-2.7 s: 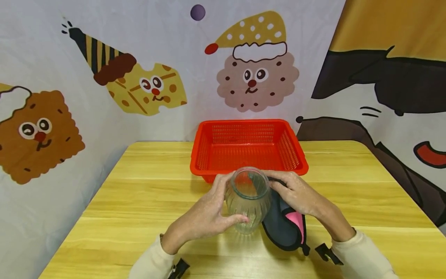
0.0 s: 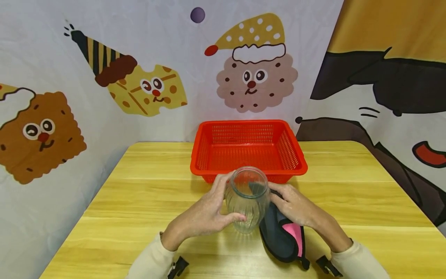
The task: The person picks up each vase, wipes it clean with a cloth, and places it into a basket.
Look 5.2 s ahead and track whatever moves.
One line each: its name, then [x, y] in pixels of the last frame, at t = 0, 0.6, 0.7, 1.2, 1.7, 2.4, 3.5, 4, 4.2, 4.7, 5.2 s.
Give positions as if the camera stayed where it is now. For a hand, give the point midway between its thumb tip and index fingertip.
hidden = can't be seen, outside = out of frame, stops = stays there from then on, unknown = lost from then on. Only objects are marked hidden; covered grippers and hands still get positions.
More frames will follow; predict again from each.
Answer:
dark gray and pink cloth: [280, 228] [282, 232] [282, 233] [283, 236] [283, 240] [287, 235] [280, 213] [281, 215] [281, 216] [282, 217] [283, 219]
right hand: [263, 190] [261, 196] [261, 198] [261, 204] [261, 210] [272, 206] [273, 182] [273, 183] stops

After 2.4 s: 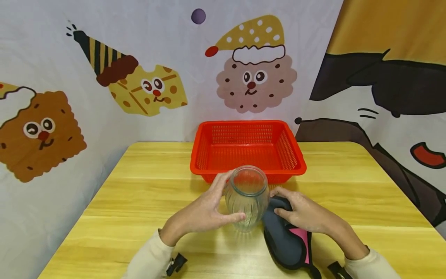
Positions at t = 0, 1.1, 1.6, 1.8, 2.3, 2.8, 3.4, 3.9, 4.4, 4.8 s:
dark gray and pink cloth: [286, 234] [279, 212] [280, 214] [280, 215] [281, 216] [281, 218] [283, 222] [281, 226] [281, 228] [282, 230]
right hand: [271, 206] [272, 181] [272, 182] [272, 182] [273, 184] [273, 185] [272, 189] [270, 191] [269, 193] [268, 195]

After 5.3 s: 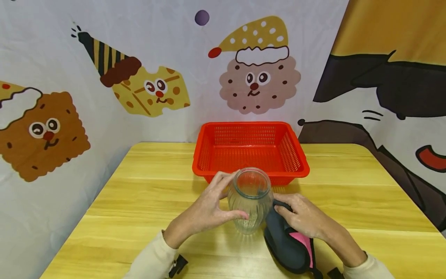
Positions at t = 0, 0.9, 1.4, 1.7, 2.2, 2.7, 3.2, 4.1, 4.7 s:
dark gray and pink cloth: [288, 236] [288, 240] [287, 242] [287, 242] [290, 239] [298, 228] [289, 212] [284, 211] [285, 212]
right hand: [269, 201] [267, 210] [268, 213] [266, 215] [271, 208] [282, 193] [285, 179] [276, 180] [275, 179]

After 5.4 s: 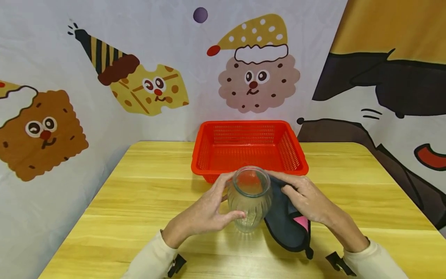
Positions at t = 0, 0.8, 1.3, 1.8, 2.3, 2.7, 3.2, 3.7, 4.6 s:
dark gray and pink cloth: [286, 214] [286, 216] [286, 217] [287, 219] [287, 222] [289, 224] [288, 227] [289, 232] [289, 237]
right hand: [275, 180] [274, 181] [274, 183] [273, 185] [273, 188] [272, 191] [269, 194] [269, 200] [274, 212]

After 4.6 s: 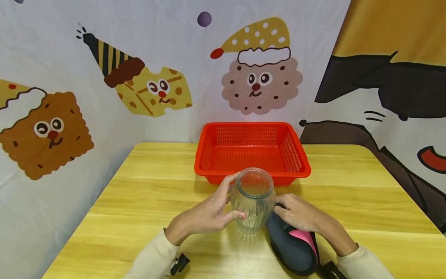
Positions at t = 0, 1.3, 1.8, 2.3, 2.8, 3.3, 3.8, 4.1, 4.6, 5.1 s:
dark gray and pink cloth: [291, 238] [298, 229] [289, 206] [284, 208] [285, 210] [286, 212] [286, 214] [287, 215] [288, 218] [288, 219]
right hand: [277, 212] [279, 194] [281, 176] [274, 178] [273, 177] [272, 177] [272, 177] [272, 178] [271, 180] [272, 182]

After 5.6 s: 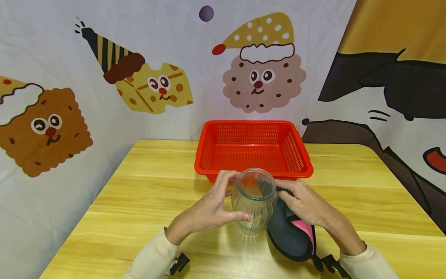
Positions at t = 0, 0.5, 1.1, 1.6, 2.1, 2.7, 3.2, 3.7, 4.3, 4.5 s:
dark gray and pink cloth: [290, 224] [289, 226] [290, 228] [290, 234] [293, 238] [294, 239] [297, 214] [289, 208] [291, 212] [290, 212]
right hand: [271, 187] [272, 191] [270, 195] [268, 203] [270, 208] [269, 207] [282, 179] [271, 175] stops

